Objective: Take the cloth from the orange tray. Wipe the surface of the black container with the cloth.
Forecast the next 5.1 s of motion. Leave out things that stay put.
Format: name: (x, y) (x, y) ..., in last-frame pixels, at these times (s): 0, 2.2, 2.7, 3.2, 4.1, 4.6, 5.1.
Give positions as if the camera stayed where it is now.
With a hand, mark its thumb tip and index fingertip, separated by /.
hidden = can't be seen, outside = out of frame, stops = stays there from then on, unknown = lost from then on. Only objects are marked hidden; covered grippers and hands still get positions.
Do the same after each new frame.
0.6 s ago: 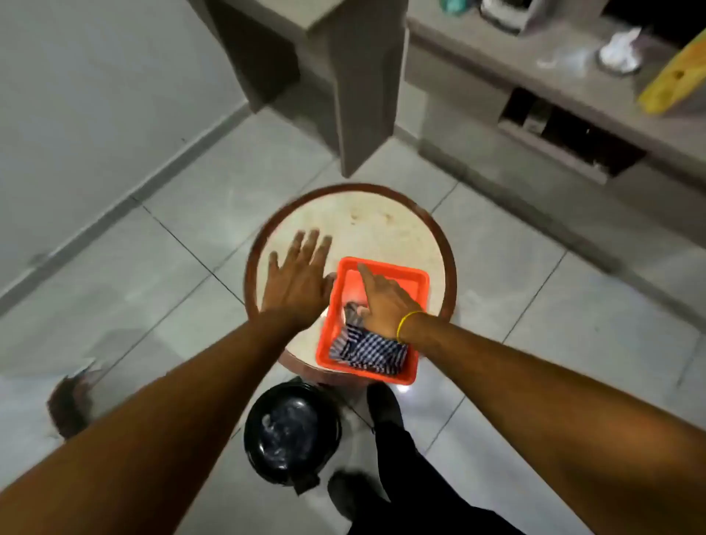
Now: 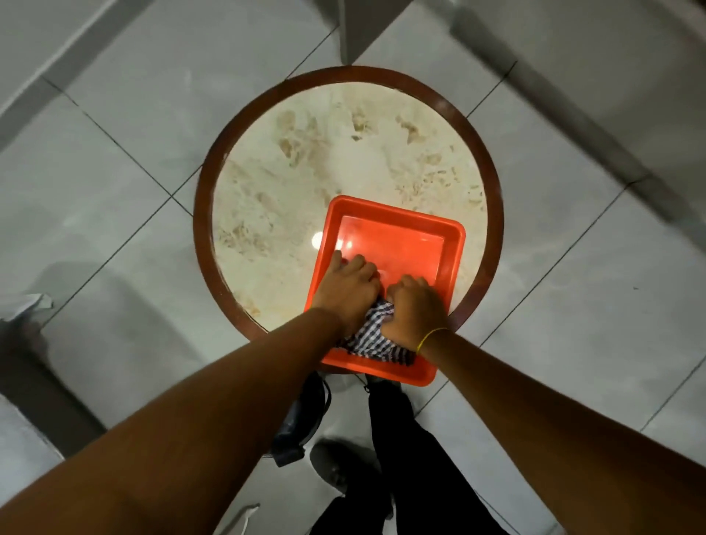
black and white checkered cloth: (375, 333) (268, 379) (269, 408) (285, 400) (252, 400) (272, 418) (273, 415)
left hand: (366, 304)/(368, 289) (224, 438)/(244, 435) (227, 441)/(241, 442) (226, 440)/(237, 440) (230, 440)/(237, 451) (212, 427)/(252, 415) (217, 420)/(249, 420)
right hand: (386, 322)/(393, 310) (251, 375)/(258, 350) (258, 406)/(273, 365) (298, 433)/(270, 445) (237, 390)/(241, 358) (276, 458)/(255, 452) (268, 451)/(247, 443)

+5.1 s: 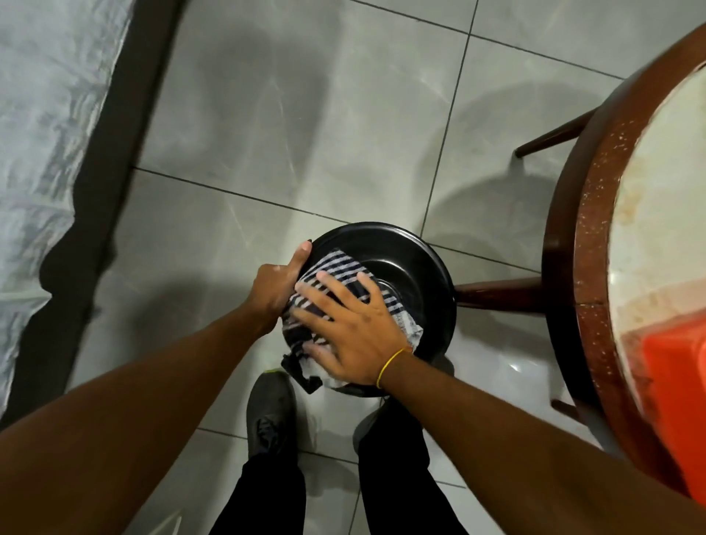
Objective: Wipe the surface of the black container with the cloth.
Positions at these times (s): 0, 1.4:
black and white checkered cloth: (347, 314) (385, 355)
left hand: (306, 241)/(309, 283) (371, 366)/(381, 304)
right hand: (308, 341)/(298, 303) (360, 364)/(400, 381)

